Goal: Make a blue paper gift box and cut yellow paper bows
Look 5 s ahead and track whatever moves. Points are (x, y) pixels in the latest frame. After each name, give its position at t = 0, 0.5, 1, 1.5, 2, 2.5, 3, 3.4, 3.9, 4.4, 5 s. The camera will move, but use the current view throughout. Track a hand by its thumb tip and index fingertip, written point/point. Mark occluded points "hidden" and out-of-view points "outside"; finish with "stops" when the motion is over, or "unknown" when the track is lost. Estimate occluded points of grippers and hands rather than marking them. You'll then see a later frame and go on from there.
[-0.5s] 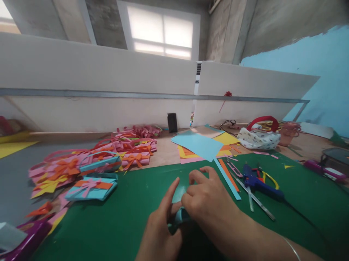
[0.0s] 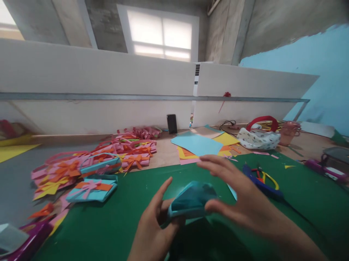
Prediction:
light blue folded paper box: (191, 201) (192, 186) (196, 182) (188, 179) (186, 188) (186, 188) (182, 188) (184, 189) (183, 189) (182, 188) (185, 188)
left hand: (186, 213)/(171, 181) (186, 199)/(184, 186) (195, 184)/(194, 188) (184, 177)/(183, 180) (182, 187)/(181, 186) (180, 187)/(177, 184) stops
right hand: (207, 196)/(198, 168) (205, 187)/(205, 190) (204, 181)/(208, 183) (200, 175)/(201, 180) (194, 180)/(195, 180) (194, 181)/(196, 179) (194, 196)/(197, 198) (196, 197)/(196, 203) (195, 195)/(194, 192) (193, 195)/(194, 198) (200, 194)/(194, 193)

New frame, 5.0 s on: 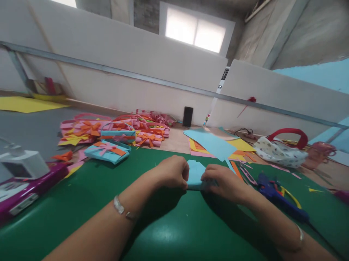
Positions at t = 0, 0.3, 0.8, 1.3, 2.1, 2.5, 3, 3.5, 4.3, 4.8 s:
light blue folded paper box: (195, 175) (199, 174) (198, 173) (198, 174) (197, 174) (197, 178) (198, 181) (197, 187) (197, 180) (194, 181)
left hand: (187, 187)/(187, 184) (188, 168)/(189, 162) (188, 179)/(193, 166) (192, 174)/(189, 169) (189, 163)/(185, 160) (193, 164)/(191, 160) (194, 178)/(190, 176) (185, 179)/(188, 184) (189, 175)/(187, 170) (189, 175)/(187, 172)
right hand: (209, 187)/(203, 184) (212, 172)/(211, 172) (208, 176)/(206, 172) (203, 177)/(206, 173) (207, 171)/(208, 163) (206, 173)/(210, 175) (209, 181)/(207, 182) (214, 183)/(212, 190) (209, 178)/(206, 181) (209, 178)/(200, 181)

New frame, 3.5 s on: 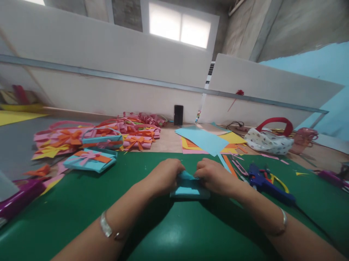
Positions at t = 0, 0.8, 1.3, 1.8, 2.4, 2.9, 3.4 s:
light blue folded paper box: (189, 186) (189, 178) (186, 179) (185, 182) (184, 184) (182, 182) (183, 179)
left hand: (175, 179)/(179, 183) (181, 174)/(178, 169) (181, 174)/(179, 171) (162, 177)/(182, 180) (174, 179)/(178, 183) (164, 176)/(180, 177) (174, 171)/(173, 173)
right hand: (205, 179)/(203, 186) (201, 175)/(198, 178) (200, 175)/(192, 179) (199, 179)/(196, 183) (203, 178)/(183, 179) (204, 182)/(189, 180) (196, 172)/(194, 176)

